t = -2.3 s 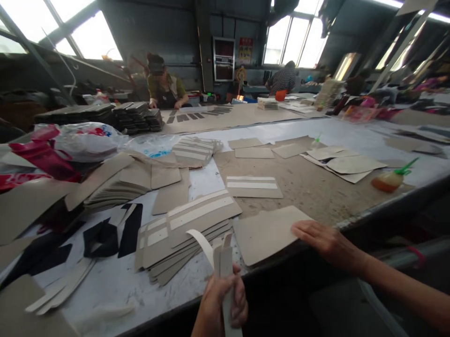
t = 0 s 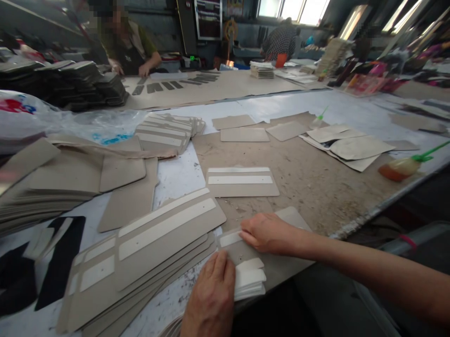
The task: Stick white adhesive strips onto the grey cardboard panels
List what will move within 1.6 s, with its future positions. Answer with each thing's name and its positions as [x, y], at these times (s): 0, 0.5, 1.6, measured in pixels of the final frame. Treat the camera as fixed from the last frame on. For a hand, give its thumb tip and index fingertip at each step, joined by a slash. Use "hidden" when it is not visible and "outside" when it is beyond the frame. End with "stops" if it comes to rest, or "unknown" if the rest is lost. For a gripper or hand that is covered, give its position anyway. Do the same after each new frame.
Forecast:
left hand: [212, 290]/[233, 263] [215, 284]/[231, 264] [220, 276]/[230, 268]

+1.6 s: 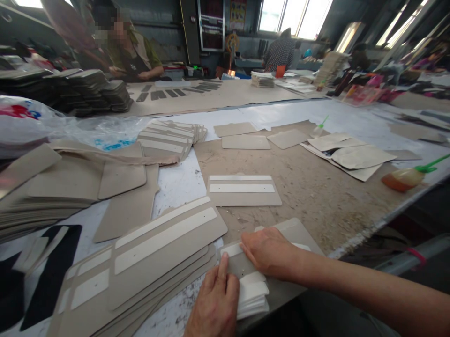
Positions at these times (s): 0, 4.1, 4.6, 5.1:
bundle of white adhesive strips: [241, 298] hidden [237, 284] [236, 286]
narrow white adhesive strip: [257, 243] [266, 241] stops
right hand: [243, 244]/[248, 248] [265, 208]/[264, 185] [227, 228]/[224, 197] [210, 240]/[205, 213]

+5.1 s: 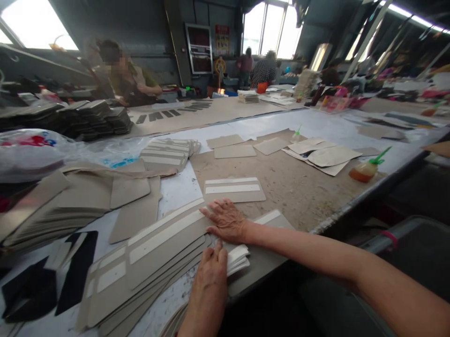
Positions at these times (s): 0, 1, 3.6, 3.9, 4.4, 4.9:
bundle of white adhesive strips: [229, 265] outside outside [245, 304] [246, 303] [246, 299]
wide white adhesive strip: hidden hidden [264, 257] [259, 252] [257, 249] [256, 249]
left hand: [215, 269]/[229, 255] [244, 322]/outside [224, 321]/[238, 294] [231, 293]/[242, 279] [233, 296]/[243, 280] [237, 293]/[243, 280]
right hand: [207, 232]/[201, 211] [231, 320]/[239, 315] [261, 254]/[271, 264] [240, 255]/[244, 254] [238, 253]/[239, 248] [237, 253]/[239, 248]

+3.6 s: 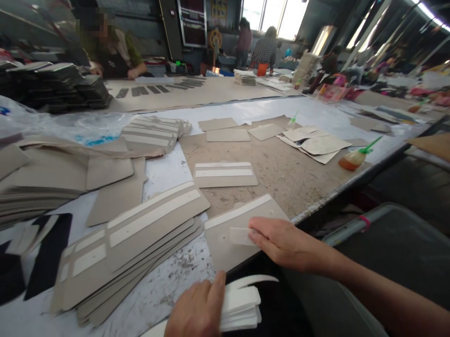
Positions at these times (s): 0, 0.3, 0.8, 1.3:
bundle of white adhesive strips: [229, 312] [232, 281] [233, 281] [233, 277]
wide white adhesive strip: [253, 239] [248, 233] [246, 231] [245, 231]
left hand: [210, 298]/[226, 273] [219, 272]/[230, 259] [220, 275]/[231, 259] [225, 272]/[231, 259]
right hand: [251, 236]/[260, 245] [229, 236]/[233, 236] [227, 235]/[228, 230] [226, 234]/[228, 230]

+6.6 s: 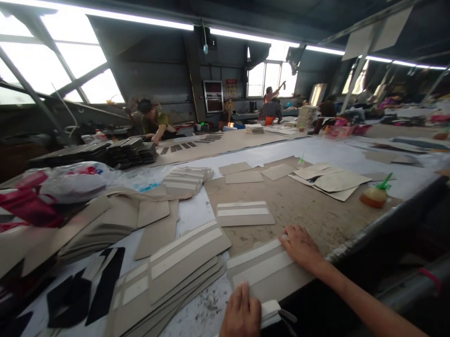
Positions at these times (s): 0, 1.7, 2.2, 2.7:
grey cardboard panel: [271, 271] [180, 261] [186, 260] [187, 262]
bundle of white adhesive strips: [266, 315] hidden [191, 288] [191, 289]
narrow white adhesive strip: [259, 252] [169, 252] [178, 248] [177, 248]
wide white adhesive strip: [266, 268] [176, 260] [181, 258] [183, 257]
right hand: [283, 236]/[286, 236] [168, 245]/[180, 237] [176, 240]/[185, 235] [173, 246]/[188, 237]

